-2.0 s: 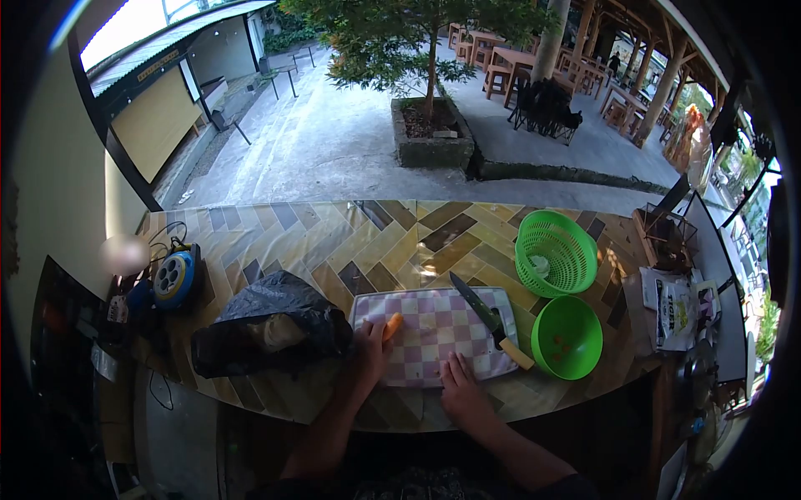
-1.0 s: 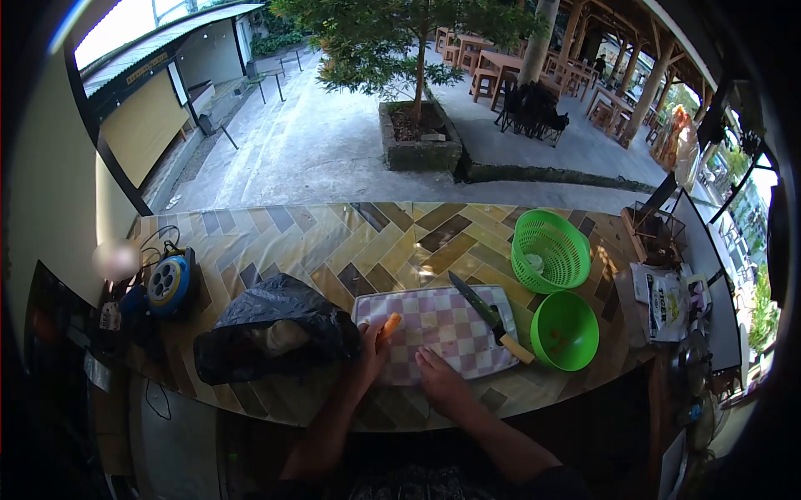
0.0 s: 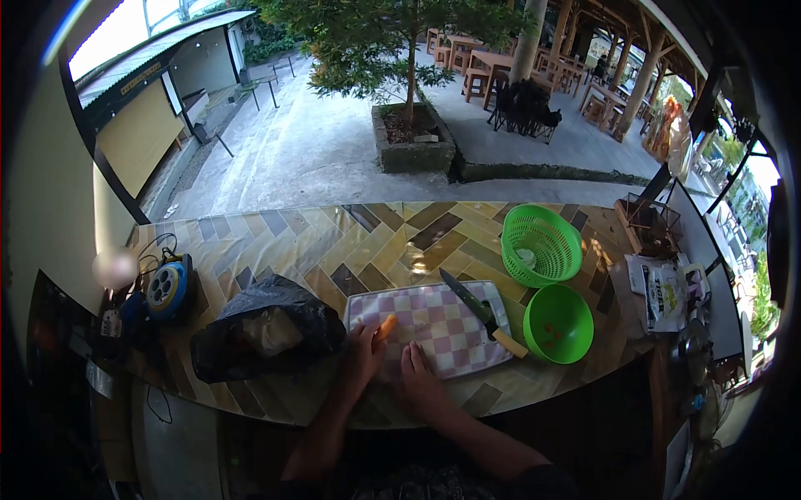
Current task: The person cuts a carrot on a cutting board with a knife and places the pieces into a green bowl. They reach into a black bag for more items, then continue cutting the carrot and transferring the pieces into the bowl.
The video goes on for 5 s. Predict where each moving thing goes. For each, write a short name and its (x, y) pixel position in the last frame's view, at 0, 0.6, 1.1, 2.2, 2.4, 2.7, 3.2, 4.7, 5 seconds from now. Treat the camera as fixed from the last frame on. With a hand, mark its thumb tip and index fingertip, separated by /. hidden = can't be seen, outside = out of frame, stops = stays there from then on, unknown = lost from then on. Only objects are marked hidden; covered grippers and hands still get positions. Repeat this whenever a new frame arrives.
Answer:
left hand: (383, 342)/(378, 328) (382, 344)/(378, 330) (382, 344)/(378, 329) (366, 365)/(362, 350) (369, 373)/(361, 349) (367, 379)/(355, 348) (383, 378)/(386, 360) (387, 356)/(384, 345) (379, 349)/(377, 338)
right hand: (395, 382)/(407, 350) (431, 353)/(453, 327) (416, 375)/(414, 349) (427, 336)/(422, 333) (336, 368)/(327, 359) (300, 339)/(295, 334) (380, 365)/(369, 355) (436, 373)/(431, 370) (435, 372)/(429, 369)

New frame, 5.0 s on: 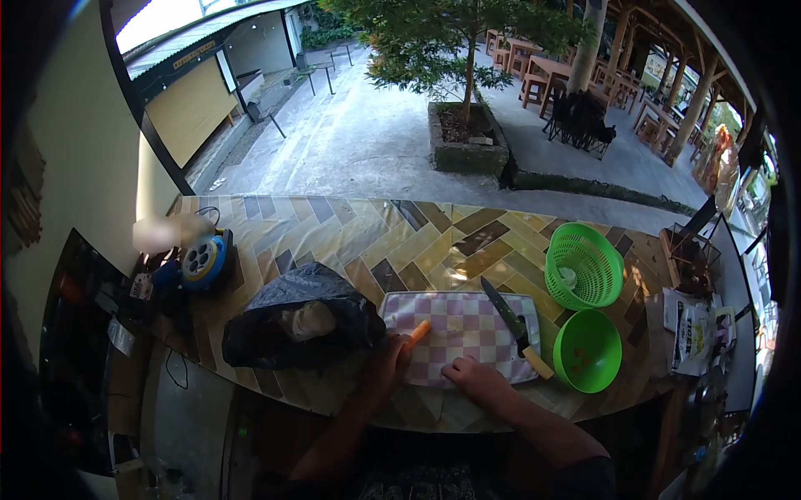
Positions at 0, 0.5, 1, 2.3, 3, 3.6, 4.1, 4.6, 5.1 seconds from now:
peeled orange carrot: (417, 335) (414, 339) (415, 335) (415, 332) (406, 334) (401, 325) (402, 329) (415, 337) (399, 332)
kitchen knife with wooden handle: (516, 329) (516, 329) (516, 329) (516, 329) (516, 329) (502, 365) (448, 371) (471, 357) (534, 370)
left hand: (409, 350)/(408, 339) (406, 355)/(405, 339) (411, 372)/(417, 351) (412, 348)/(415, 327) (404, 347)/(402, 329) (396, 338)/(396, 322) (394, 339)/(396, 326) (413, 347)/(412, 332) (476, 352)/(481, 340)
right hand: (459, 381)/(454, 377) (322, 354)/(308, 339) (462, 367)/(466, 355) (461, 373)/(467, 367) (492, 355)/(499, 341) (490, 397)/(509, 383) (452, 403)/(463, 398) (466, 385)/(477, 378) (522, 385)/(524, 376)

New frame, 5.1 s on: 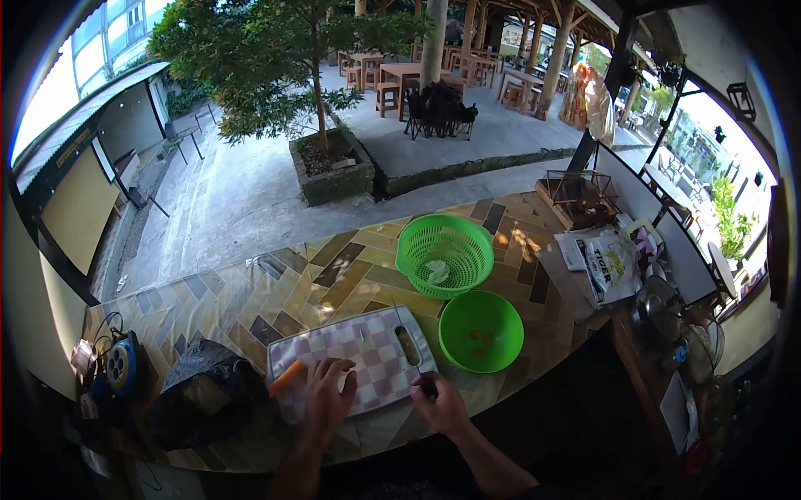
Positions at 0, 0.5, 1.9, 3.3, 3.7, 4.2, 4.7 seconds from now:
kitchen knife with wooden handle: (422, 372) (547, 331) (377, 375) (380, 376) (377, 373) stops
left hand: (351, 377)/(350, 364) (475, 350)/(478, 340) (372, 379)/(373, 371) stops
right hand: (413, 391)/(415, 381) (533, 359)/(531, 359) (384, 404)/(399, 409) (390, 407)/(404, 414) (387, 401)/(397, 409) stops

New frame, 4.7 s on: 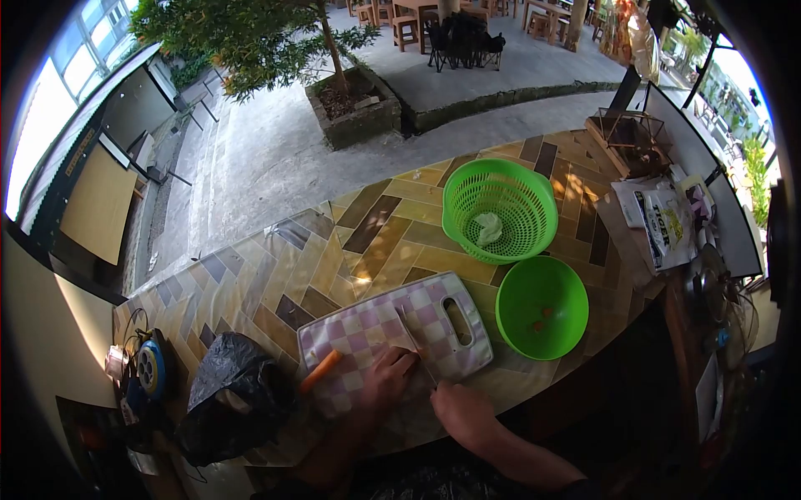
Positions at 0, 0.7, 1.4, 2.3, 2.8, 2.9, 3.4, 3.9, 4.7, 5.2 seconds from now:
right hand: (433, 393)/(447, 397) (433, 388)/(439, 391) (425, 382)/(437, 384) (430, 381)/(436, 382) (430, 386)/(437, 388) (436, 394)/(443, 396) (432, 385)/(442, 389) (425, 379)/(436, 383) stops

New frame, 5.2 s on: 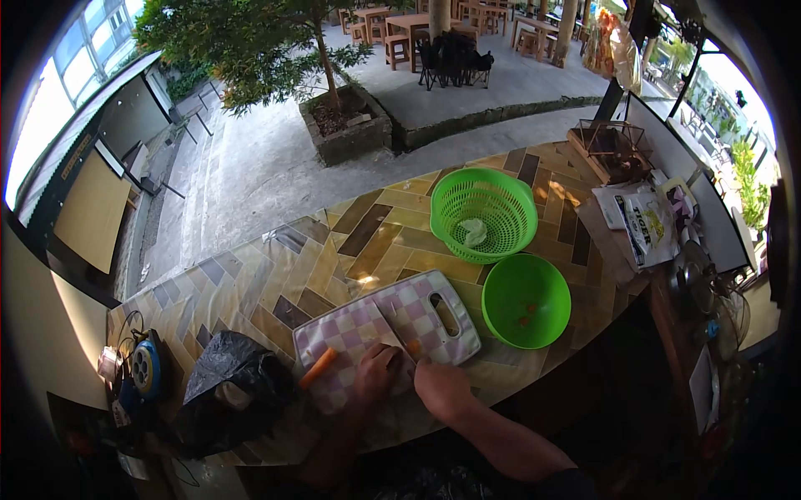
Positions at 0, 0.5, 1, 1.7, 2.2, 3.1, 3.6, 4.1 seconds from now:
kitchen knife with wooden handle: (403, 346) (445, 346) (444, 346) (429, 351) (444, 350) (461, 345) (472, 367) (471, 357)
small carrot piece: (413, 347) (418, 348) (414, 349) (410, 351) (406, 349) (398, 345) (526, 308) (523, 307)
left hand: (399, 359)/(399, 351) (412, 359)/(416, 336) (414, 357)/(415, 344) (415, 349)/(410, 341) (420, 352)/(418, 347) (404, 352)/(401, 342) (516, 305)/(520, 298) (469, 298)/(475, 287)
right hand: (415, 372)/(427, 374) (446, 364)/(461, 376) (452, 366)/(463, 371) (443, 381)/(457, 379) (458, 374)/(467, 373) (474, 374)/(480, 376) (479, 385)/(486, 385) (483, 374)/(489, 373)

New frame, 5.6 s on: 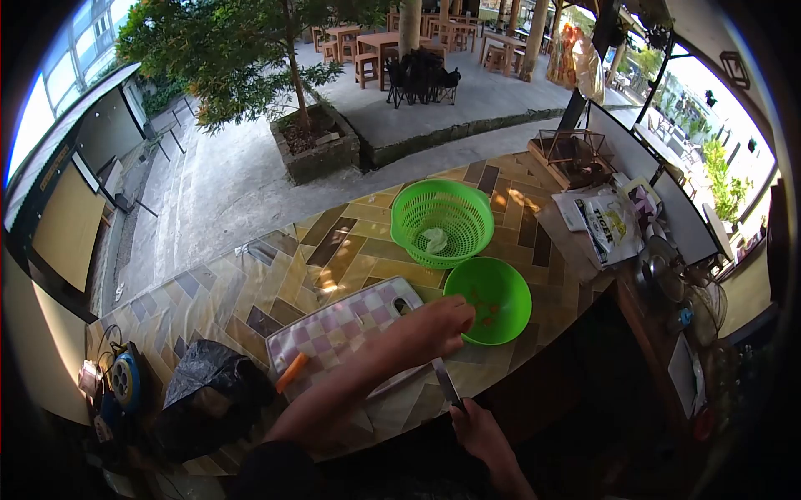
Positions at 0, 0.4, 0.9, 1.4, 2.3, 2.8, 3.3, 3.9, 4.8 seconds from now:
kitchen knife with wooden handle: (447, 385) (464, 365) (448, 361) (493, 345) (550, 313) (434, 364) (407, 362) (408, 363) (388, 344)
left hand: (458, 340)/(460, 329) (419, 322)/(423, 307) (376, 373)/(377, 363) (440, 336)/(436, 328) (503, 295)/(504, 291) (392, 349)/(395, 340) (388, 357)/(391, 349) stops
right hand: (453, 411)/(458, 412) (482, 394)/(486, 395) (477, 381)/(483, 381) (521, 371)/(519, 372) (566, 341)/(557, 345) (459, 388)/(464, 386) (424, 387)/(437, 389) (425, 389)/(438, 392) (405, 373)/(416, 373)

